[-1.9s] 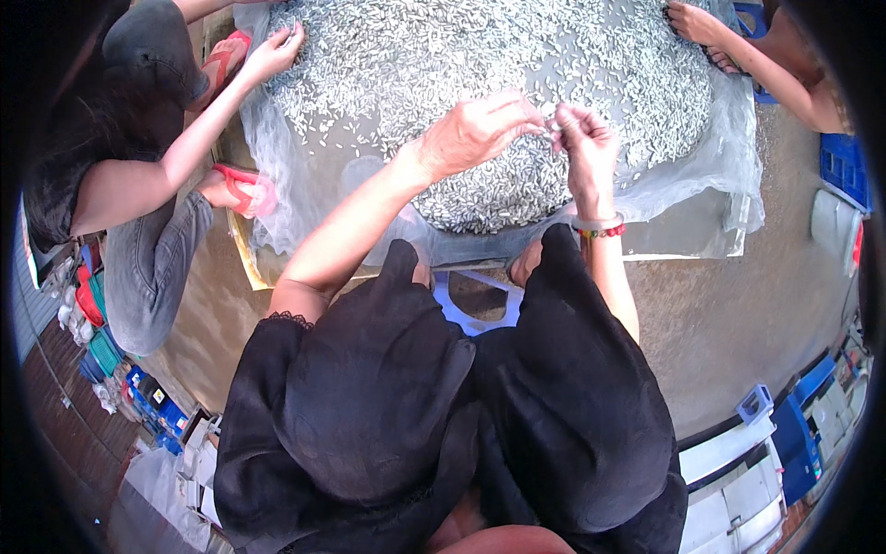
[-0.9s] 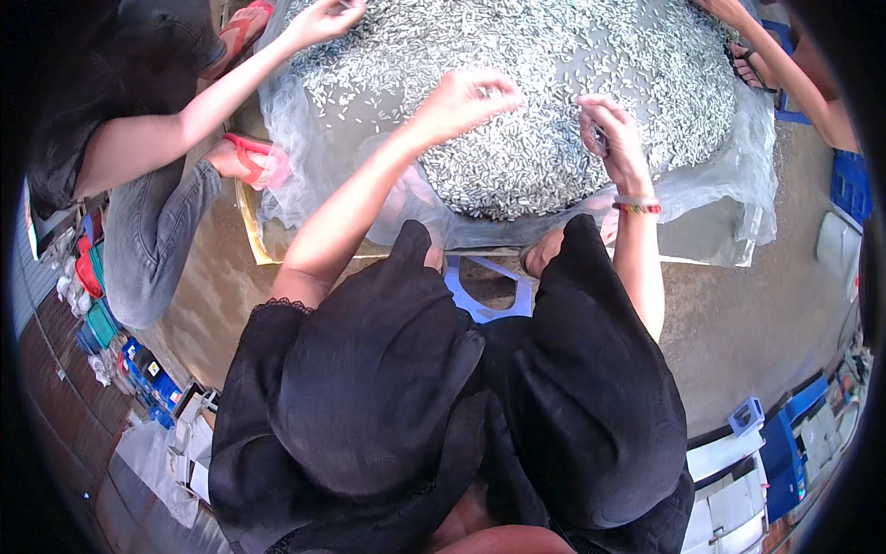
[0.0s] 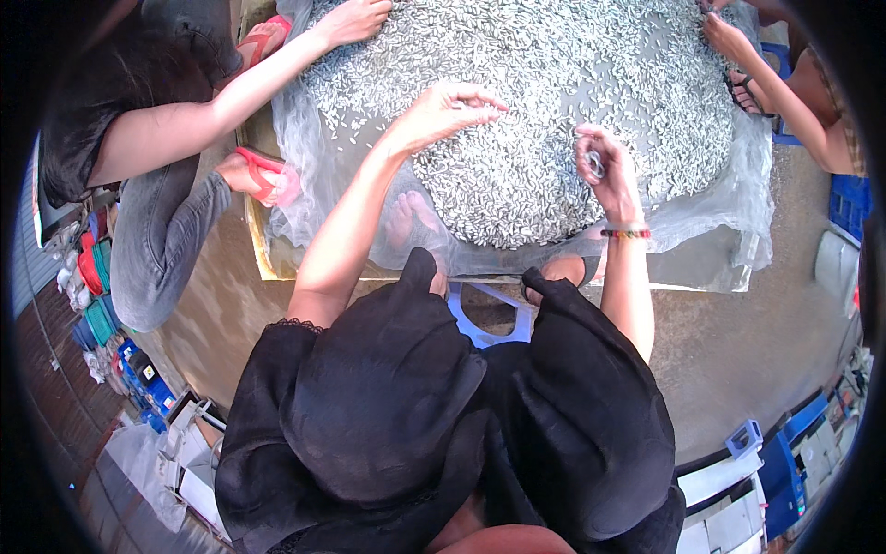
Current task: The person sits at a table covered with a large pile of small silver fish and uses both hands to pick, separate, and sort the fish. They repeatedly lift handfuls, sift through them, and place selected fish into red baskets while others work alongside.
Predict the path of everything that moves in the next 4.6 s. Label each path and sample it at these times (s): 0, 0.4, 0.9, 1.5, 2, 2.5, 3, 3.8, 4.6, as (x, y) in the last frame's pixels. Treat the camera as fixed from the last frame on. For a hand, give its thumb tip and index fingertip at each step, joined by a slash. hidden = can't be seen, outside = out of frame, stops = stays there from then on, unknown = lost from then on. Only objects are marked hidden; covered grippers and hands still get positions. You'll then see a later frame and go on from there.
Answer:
handful of small silver fish: (594, 161) (576, 144) (601, 130) (585, 140) (590, 139) (558, 109) (563, 113) hidden (615, 131)
handful of small silver fish: (468, 104) (460, 99) (454, 95) (446, 91) (417, 88) (391, 87) hidden hidden hidden
left hand: (494, 119)/(501, 115) (475, 65)/(471, 99) (504, 119)/(494, 110) (453, 82)/(470, 73) (487, 111)/(479, 105) (383, 49)/(412, 72) (442, 159)/(438, 151) (436, 130)/(426, 116) (469, 114)/(460, 123)
right hand: (593, 136)/(579, 130) (555, 135)/(557, 137) (597, 105)/(587, 101) (567, 128)/(574, 126) (585, 127)/(574, 111) (541, 110)/(542, 105) (559, 89)/(545, 84) (483, 123)/(484, 115) (590, 120)/(595, 132)

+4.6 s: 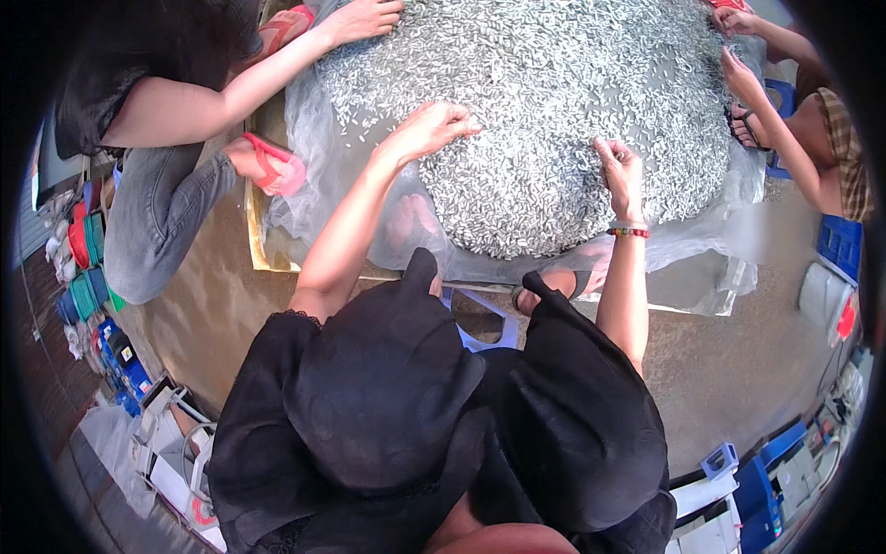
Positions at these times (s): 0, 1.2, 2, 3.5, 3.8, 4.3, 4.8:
handful of small silver fish: (615, 155) (556, 144) (584, 132) (563, 152) (579, 156) (615, 164) (558, 158)
handful of small silver fish: hidden hidden hidden (417, 141) (456, 133) stops
left hand: (478, 126)/(468, 134) (477, 146)/(473, 137) (445, 121)/(437, 120) (432, 107)/(443, 122) (490, 109)/(495, 115) (484, 159)/(482, 152) (476, 151)/(471, 145)
right hand: (592, 142)/(595, 154) (549, 146)/(556, 141) (590, 109)/(584, 121) (541, 148)/(548, 150) (568, 145)/(574, 150) (627, 145)/(611, 141) (550, 161)/(553, 154)

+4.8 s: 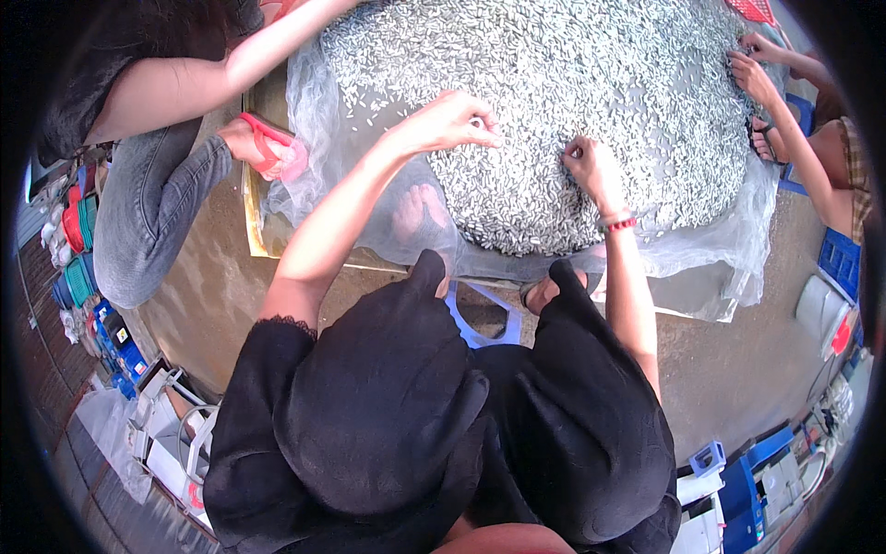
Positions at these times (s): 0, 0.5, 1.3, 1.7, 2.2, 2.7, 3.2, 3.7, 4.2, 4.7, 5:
handful of small silver fish: (576, 152) (599, 146) (684, 36) outside hidden hidden hidden hidden hidden hidden hidden
handful of small silver fish: hidden hidden hidden hidden hidden hidden hidden hidden (516, 138) (497, 145) (532, 150)
left hand: (494, 142)/(488, 135) (509, 107)/(509, 114) (624, 170)/(622, 149) (520, 72)/(522, 59) (527, 100)/(544, 91) (461, 142)/(472, 128) (469, 96)/(485, 98) (494, 116)/(504, 104) (484, 125)/(491, 87) (479, 138)/(476, 128) (418, 114)/(423, 114)
right hand: (568, 155)/(570, 148) (574, 140)/(581, 145) (609, 136)/(587, 119) (743, 25)/outside (593, 83)/(605, 63) (585, 181)/(570, 164) (592, 138)/(575, 132) (541, 111)/(536, 103) (513, 122)/(514, 116) (496, 139)/(493, 128) (538, 132)/(529, 121)

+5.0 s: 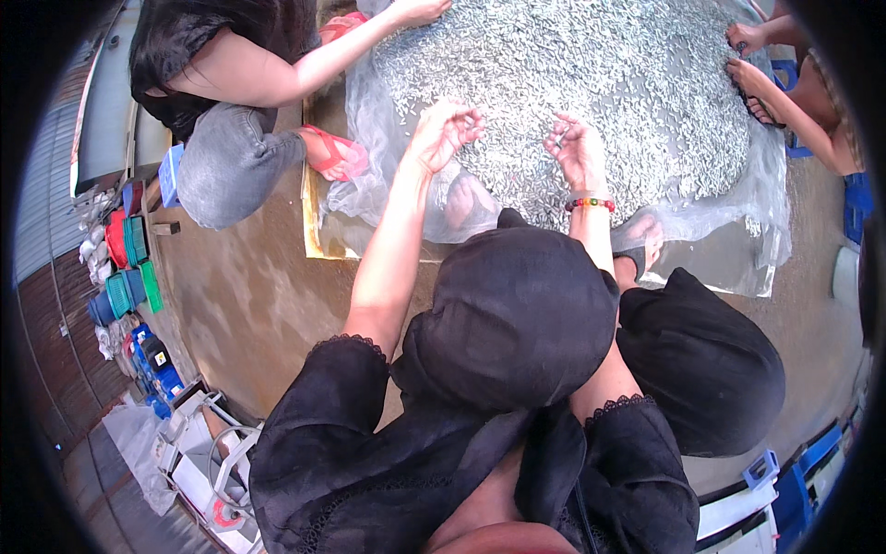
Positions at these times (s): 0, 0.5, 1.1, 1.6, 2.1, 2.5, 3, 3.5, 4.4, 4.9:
handful of small silver fish: (562, 137) (518, 129) (535, 125) (553, 120) (545, 113) (558, 101) (563, 108) (580, 107) (538, 120) (551, 139)
left hand: (466, 106)/(470, 108) (484, 125)/(476, 126) (477, 140)/(464, 135) (524, 130)/(516, 112) (526, 107)/(521, 93) (540, 86)/(534, 80) (548, 96)/(545, 89) (544, 77)/(541, 72) (521, 87)/(527, 75) (530, 114)/(537, 104)
right hand: (564, 121)/(556, 114) (507, 134)/(511, 124) (519, 126)/(519, 125) (556, 112)/(549, 98) (540, 106)/(535, 104) (565, 86)/(562, 85) (575, 84)/(570, 83) (582, 84)/(581, 82) (553, 103)/(535, 106) (543, 122)/(534, 113)

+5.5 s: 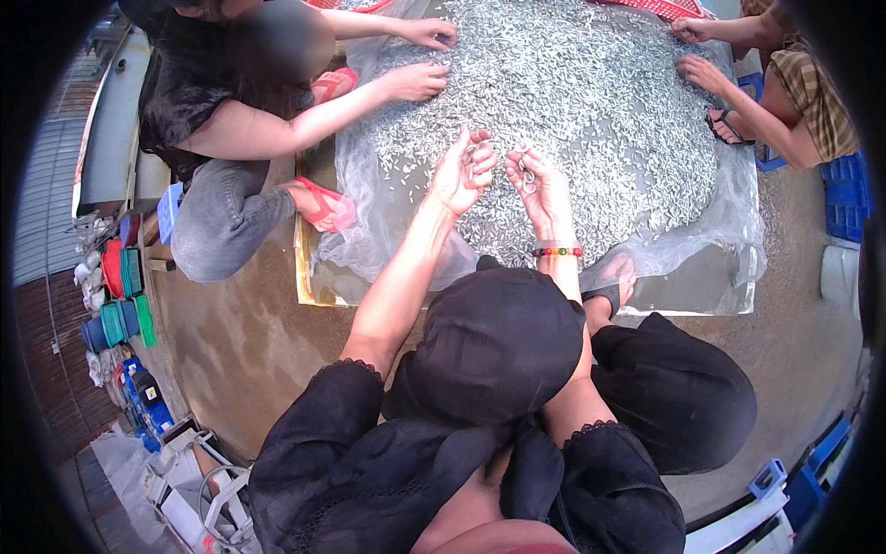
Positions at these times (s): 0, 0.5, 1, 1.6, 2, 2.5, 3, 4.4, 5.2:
handful of small silver fish: (525, 172) (531, 176) (517, 182) (523, 185) (539, 190) (555, 184) (555, 200) (538, 181) (619, 22)
left hand: (471, 131)/(488, 134) (504, 149)/(498, 149) (494, 139)/(495, 130) (496, 157)/(498, 146) (496, 165)/(493, 158) (468, 151)/(469, 151) (481, 163)/(477, 158) (470, 149)/(477, 138) (463, 162)/(462, 149)
right hand: (530, 155)/(522, 144) (532, 152)/(519, 153) (520, 152)/(503, 156) (522, 157)/(511, 162) (526, 166)/(523, 173) (565, 154)/(558, 159) (563, 187)/(545, 165) (558, 163)/(531, 148) (634, 35)/(605, 29)

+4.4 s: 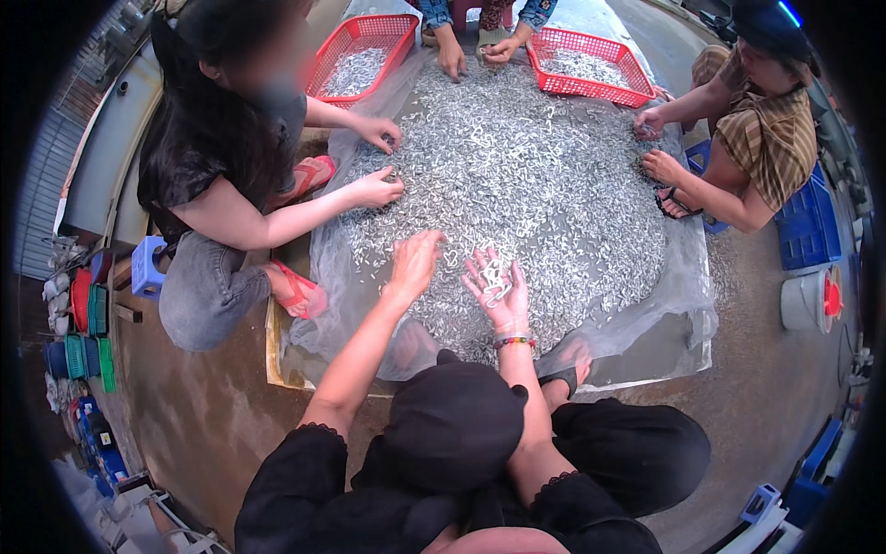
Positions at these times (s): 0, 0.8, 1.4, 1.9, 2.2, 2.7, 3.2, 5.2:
handful of small silver fish: (496, 278) (574, 121) hidden hidden hidden hidden hidden hidden
few small silver fish: hidden hidden hidden hidden (480, 253) (490, 270) (474, 274) (474, 259)
left hand: (435, 250)/(441, 239) (427, 262)/(427, 249) (428, 292)/(415, 262) (462, 264)/(466, 253) (435, 267)/(437, 249) (446, 258)/(451, 259) (413, 237)/(430, 252) (468, 263)/(460, 267)
right hand: (514, 261)/(490, 248) (588, 133)/(562, 128) (550, 195)/(558, 190) (509, 260)/(520, 238) (484, 284)/(478, 277) (492, 271)/(486, 262) (465, 279)/(467, 269) (477, 246)/(478, 261)

